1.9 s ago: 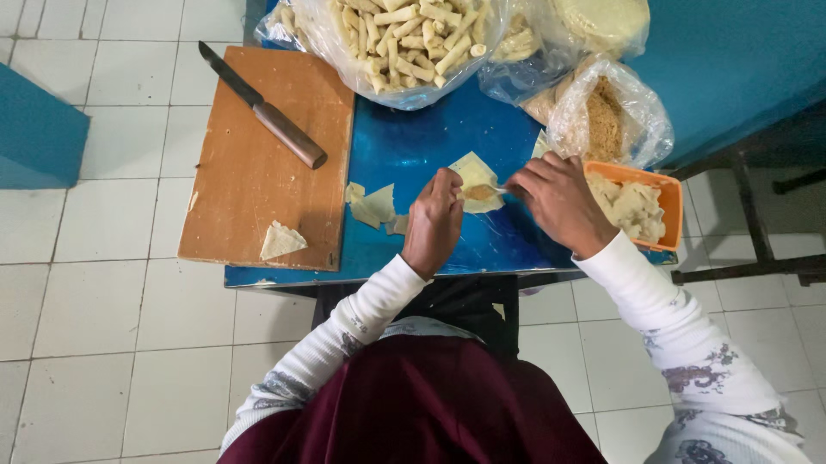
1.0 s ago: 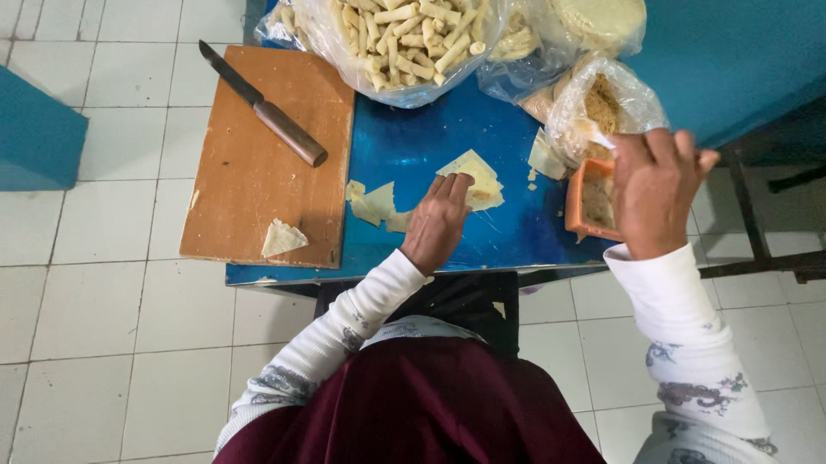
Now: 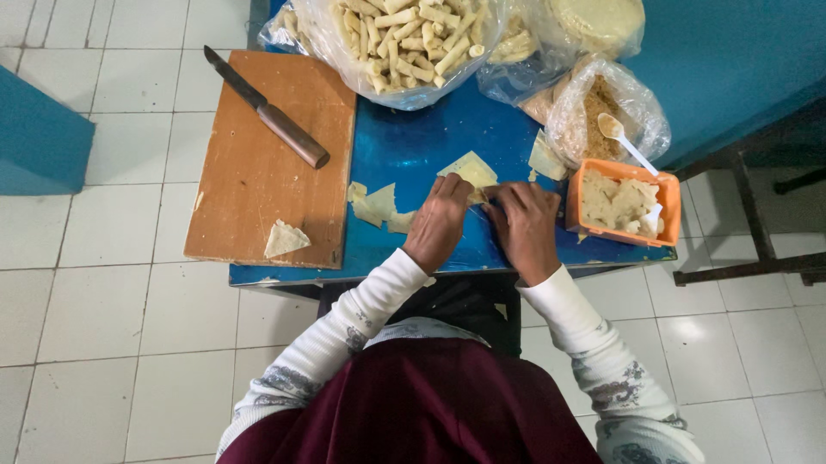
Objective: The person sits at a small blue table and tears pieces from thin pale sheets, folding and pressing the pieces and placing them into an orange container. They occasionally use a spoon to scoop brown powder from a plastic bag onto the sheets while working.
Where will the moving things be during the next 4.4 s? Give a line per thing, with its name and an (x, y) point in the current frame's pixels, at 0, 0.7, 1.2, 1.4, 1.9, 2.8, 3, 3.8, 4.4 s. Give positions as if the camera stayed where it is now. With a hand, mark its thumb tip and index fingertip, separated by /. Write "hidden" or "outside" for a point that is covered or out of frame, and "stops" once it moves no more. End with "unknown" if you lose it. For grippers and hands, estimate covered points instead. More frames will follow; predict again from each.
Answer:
pale pastry wrapper piece: (472, 179) (475, 180) (474, 179) (475, 180) (476, 174) (484, 168) (483, 167) (483, 222) (498, 212)
left hand: (458, 204)/(468, 189) (455, 189)/(466, 184) (466, 182)/(465, 184) (462, 186)/(463, 185) (466, 187)/(465, 183) (470, 220)/(474, 194) (471, 217)/(476, 195) (454, 218)/(459, 200) (478, 214)/(479, 215)
right hand: (486, 205)/(489, 193) (484, 190)/(480, 184) (479, 199)/(480, 191) (479, 192)/(479, 185) (480, 190)/(480, 182) (501, 169)/(481, 149) (495, 172)/(486, 146) (491, 222)/(497, 209) (510, 220)/(510, 207)

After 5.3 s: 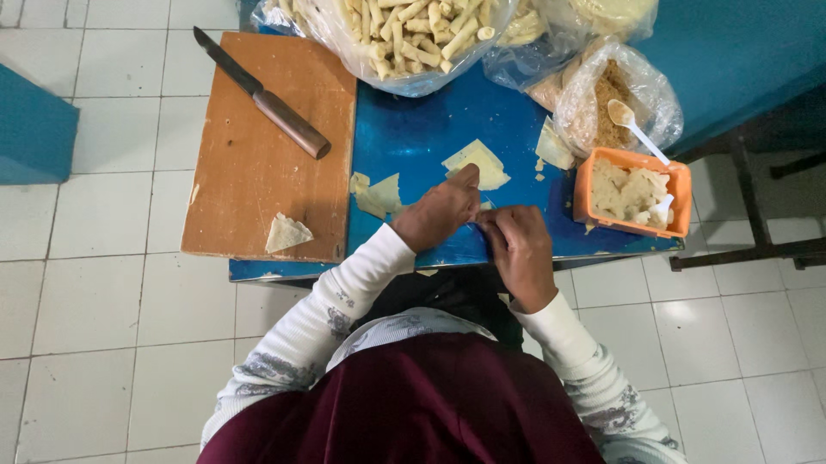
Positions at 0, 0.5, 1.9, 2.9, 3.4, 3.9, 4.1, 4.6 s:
white plastic spoon: (636, 130) (636, 130) (636, 130) (636, 130) (636, 130) (636, 130) (636, 130) (627, 163)
pale pastry wrapper piece: (481, 211) (487, 247) (475, 260) (463, 251) (475, 236) hidden hidden hidden
left hand: (476, 202)/(470, 197) (486, 258)/(488, 247) (467, 261)/(473, 252) (456, 250)/(460, 238) (446, 252)/(439, 229) (422, 231)/(419, 212) (436, 209)/(435, 192) (458, 199)/(446, 186)
right hand: (482, 224)/(485, 219) (494, 252)/(496, 249) (490, 263)/(484, 253) (482, 253)/(473, 246) (478, 241)/(487, 224) (525, 6)/(532, 13) (624, 75)/(607, 72) (630, 165)/(637, 162)

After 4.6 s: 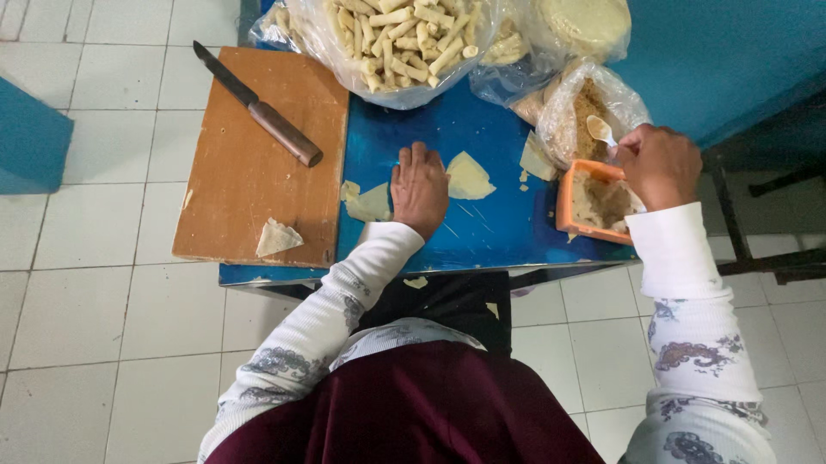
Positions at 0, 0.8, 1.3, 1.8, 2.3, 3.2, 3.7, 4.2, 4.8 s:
white plastic spoon: (612, 142) (606, 142) (520, 180) (456, 225) (478, 221) (586, 126) stops
pale pastry wrapper piece: (469, 178) (471, 205) (435, 219) (430, 218) (432, 215) (431, 214) (431, 213) (432, 212) (433, 206)
left hand: (447, 177)/(435, 163) (459, 192)/(449, 186) (418, 229)/(409, 193) (412, 228)/(411, 201) (409, 214)/(412, 197) (412, 215)/(415, 199) (415, 213)/(416, 195) (431, 243)/(431, 207) (427, 210)/(428, 211)
right hand: (615, 143)/(621, 141) (607, 139)/(609, 134) (537, 189)/(536, 188) (478, 233)/(475, 228) (499, 228)/(498, 222) (467, 232)/(469, 224) (467, 226)/(461, 217) (455, 230)/(455, 223) (451, 212)/(453, 209)

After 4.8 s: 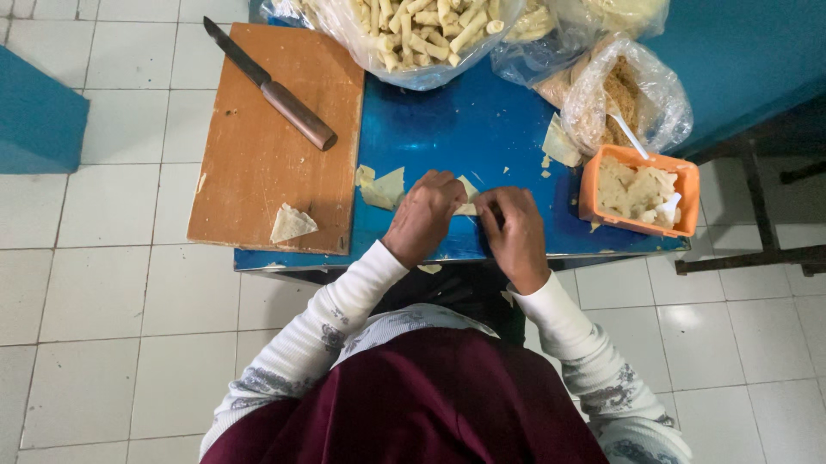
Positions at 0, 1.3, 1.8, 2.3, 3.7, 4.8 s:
left hand: (456, 201)/(457, 202) (455, 198)/(454, 197) (458, 191)/(457, 189) (461, 207)/(457, 198) (439, 204)/(443, 198) (434, 241)/(452, 212)
right hand: (479, 205)/(482, 202) (479, 208)/(481, 197) (472, 208)/(471, 200) (467, 206)/(469, 200) (466, 203)/(468, 198) (478, 218)/(465, 191)

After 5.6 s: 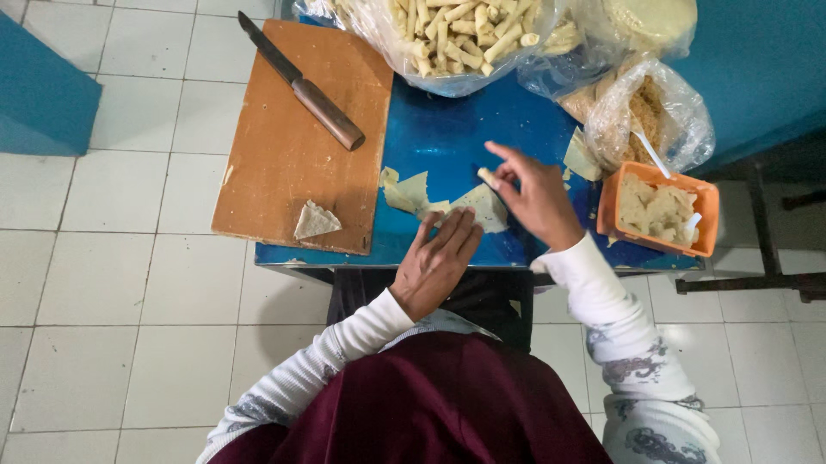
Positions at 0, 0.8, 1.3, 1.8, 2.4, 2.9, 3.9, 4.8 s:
white plastic spoon: (649, 150) (649, 150) (649, 150) (649, 150) (640, 152) (647, 161) (664, 146) (505, 216)
torn pale pastry wrapper piece: (407, 193) (419, 197) (473, 206) (470, 207) (482, 212) stops
left hand: (460, 251)/(476, 223) (395, 207)/(404, 161) (456, 205)/(456, 185) (418, 206)/(422, 188) (463, 218)/(451, 201) (457, 215)/(454, 210) (455, 211)/(460, 191) (459, 210)/(466, 189)
right hand: (493, 179)/(489, 139) (423, 181)/(430, 174) (487, 203)/(492, 202) (487, 218)/(497, 210) (653, 145)/(657, 140) (657, 166)/(657, 164) (674, 153)/(674, 144) (529, 232)/(514, 217)

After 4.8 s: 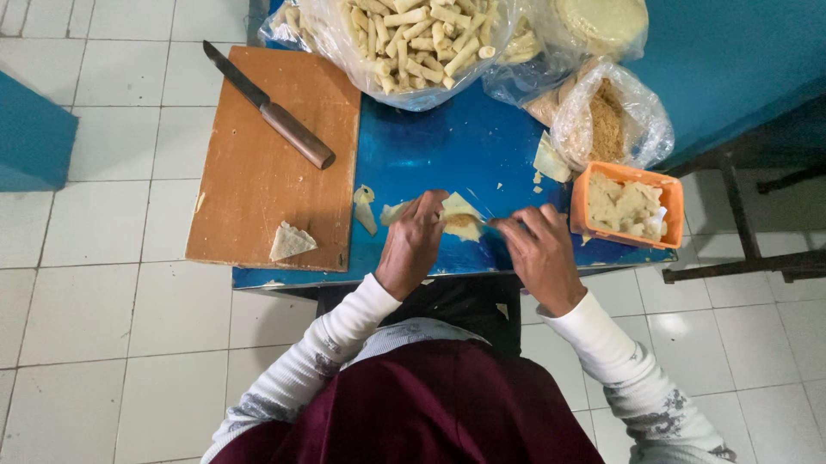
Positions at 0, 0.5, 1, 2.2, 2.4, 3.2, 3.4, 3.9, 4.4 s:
white plastic spoon: (481, 222) (604, 158) (614, 138) stops
torn pale pastry wrapper piece: (461, 218) (461, 218) (463, 219) (459, 216) (459, 216) (457, 211) (455, 209) (455, 201) (454, 193)
left hand: (438, 219)/(443, 197) (449, 236)/(449, 204) (451, 237)/(455, 206) (451, 237)/(450, 208) (450, 236)/(449, 209) (451, 231)/(449, 216) (450, 235)/(449, 218) (445, 211)/(446, 209) (448, 200)/(447, 196)
right hand: (509, 235)/(493, 222) (622, 168)/(616, 166) (498, 215)/(492, 207) (479, 215)/(484, 212) (482, 214)/(486, 209) (470, 231)/(472, 220) (470, 215)/(472, 209) (462, 218)/(459, 207) (456, 214)/(460, 206)

